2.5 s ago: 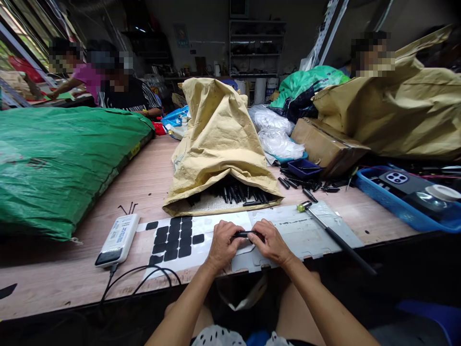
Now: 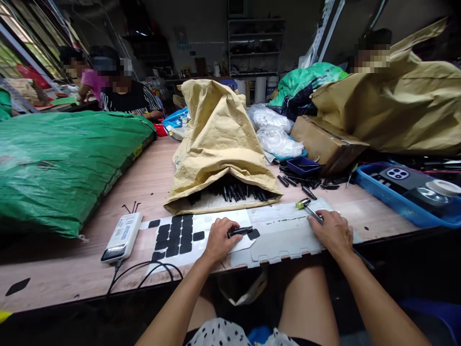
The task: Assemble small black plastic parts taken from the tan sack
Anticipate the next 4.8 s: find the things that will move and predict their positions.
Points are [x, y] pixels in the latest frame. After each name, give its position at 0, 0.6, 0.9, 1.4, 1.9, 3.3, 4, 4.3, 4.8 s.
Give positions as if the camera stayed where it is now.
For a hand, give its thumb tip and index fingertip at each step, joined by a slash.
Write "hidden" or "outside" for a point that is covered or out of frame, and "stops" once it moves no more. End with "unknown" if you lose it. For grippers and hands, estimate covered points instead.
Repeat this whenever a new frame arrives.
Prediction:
small hammer with black handle: [330, 229] [264, 254] [266, 256] [319, 228] [325, 234] stops
right hand: [314, 216]/[318, 214] [257, 244]/[248, 228] [258, 245]/[249, 229] [309, 221]/[303, 208] [271, 227]/[268, 211] [245, 219]/[244, 228] [244, 235]/[247, 237] stops

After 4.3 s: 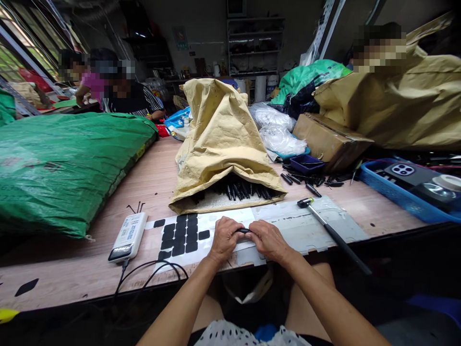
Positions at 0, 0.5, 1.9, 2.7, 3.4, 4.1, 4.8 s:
black plastic pen-shaped part: [244, 231] [247, 230] [268, 285] hidden hidden hidden hidden
left hand: [243, 231]/[247, 230] [244, 229]/[246, 231] [270, 287]/[270, 283] [276, 270]/[275, 272] unknown
right hand: [249, 233]/[252, 238] [248, 234]/[251, 235] [286, 211]/[287, 213] stops

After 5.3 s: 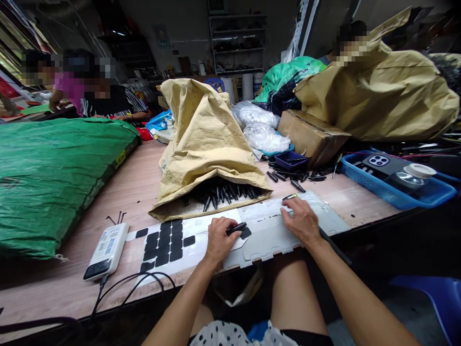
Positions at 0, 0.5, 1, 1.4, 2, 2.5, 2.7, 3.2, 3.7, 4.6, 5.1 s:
small hammer with black handle: [313, 225] [314, 220] [268, 252] [272, 250] [312, 224] stops
left hand: [239, 232]/[238, 227] [239, 232]/[239, 227] [239, 233]/[241, 229] [239, 233]/[241, 229] [235, 234]/[238, 229] [237, 234]/[238, 228] [239, 234]/[239, 227] [238, 234]/[240, 230] [236, 229]/[240, 231] [238, 231]/[235, 242] [238, 232]/[233, 244]
right hand: [285, 209]/[284, 207] [303, 209]/[301, 209] [260, 241]/[248, 228] [262, 239]/[251, 225] [300, 213]/[297, 206] [247, 233]/[248, 227] [244, 230]/[247, 230] [242, 232]/[245, 235] [241, 235]/[246, 234] [238, 237]/[244, 241] [240, 237]/[244, 241]

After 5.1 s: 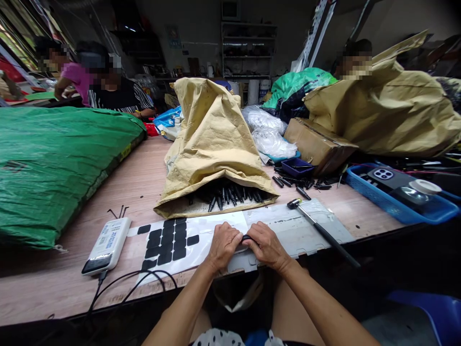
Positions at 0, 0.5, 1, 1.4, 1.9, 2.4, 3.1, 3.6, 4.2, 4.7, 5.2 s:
black plastic pen-shaped part: [246, 237] [246, 237] [243, 235] [244, 236] [243, 235] [243, 232] [258, 270] hidden hidden hidden hidden
left hand: [243, 235]/[238, 247] [243, 234]/[239, 246] [244, 236]/[242, 237] [243, 239]/[242, 240] [243, 238]/[243, 236] [244, 237]/[243, 232] [257, 279]/[260, 270] [236, 294]/[237, 302] [249, 298]/[251, 294] [226, 216]/[226, 217] [222, 210]/[220, 210]
right hand: [245, 240]/[249, 245] [245, 241]/[249, 242] [246, 241]/[252, 242] [249, 235]/[253, 242] [249, 234]/[254, 239] [257, 226]/[255, 236] [260, 223]/[256, 233] stops

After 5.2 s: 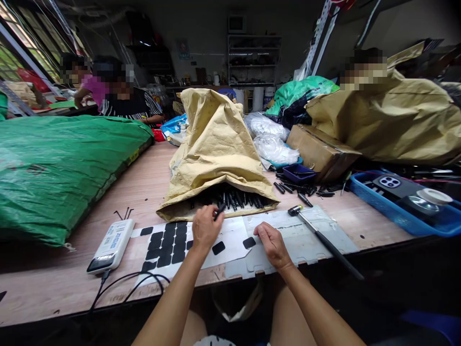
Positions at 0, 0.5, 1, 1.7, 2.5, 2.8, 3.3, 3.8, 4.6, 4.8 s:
small hammer with black handle: [321, 237] [321, 237] [321, 237] [310, 242] [279, 273] [310, 248] [322, 243] [322, 239] stops
black plastic pen-shaped part: [219, 210] [242, 237] stops
left hand: [222, 215]/[220, 214] [243, 240]/[242, 235] [243, 240]/[242, 236] [243, 243]/[244, 239] [243, 242]/[244, 239] [243, 244]/[244, 240] [244, 242]/[243, 238] [243, 239]/[243, 234] stops
right hand: [260, 227]/[256, 238] [262, 227]/[257, 238] [264, 226]/[261, 234] [298, 236]/[301, 235] [272, 257]/[259, 239] [301, 239]/[294, 223] [300, 228]/[298, 218] [248, 237]/[253, 243] stops

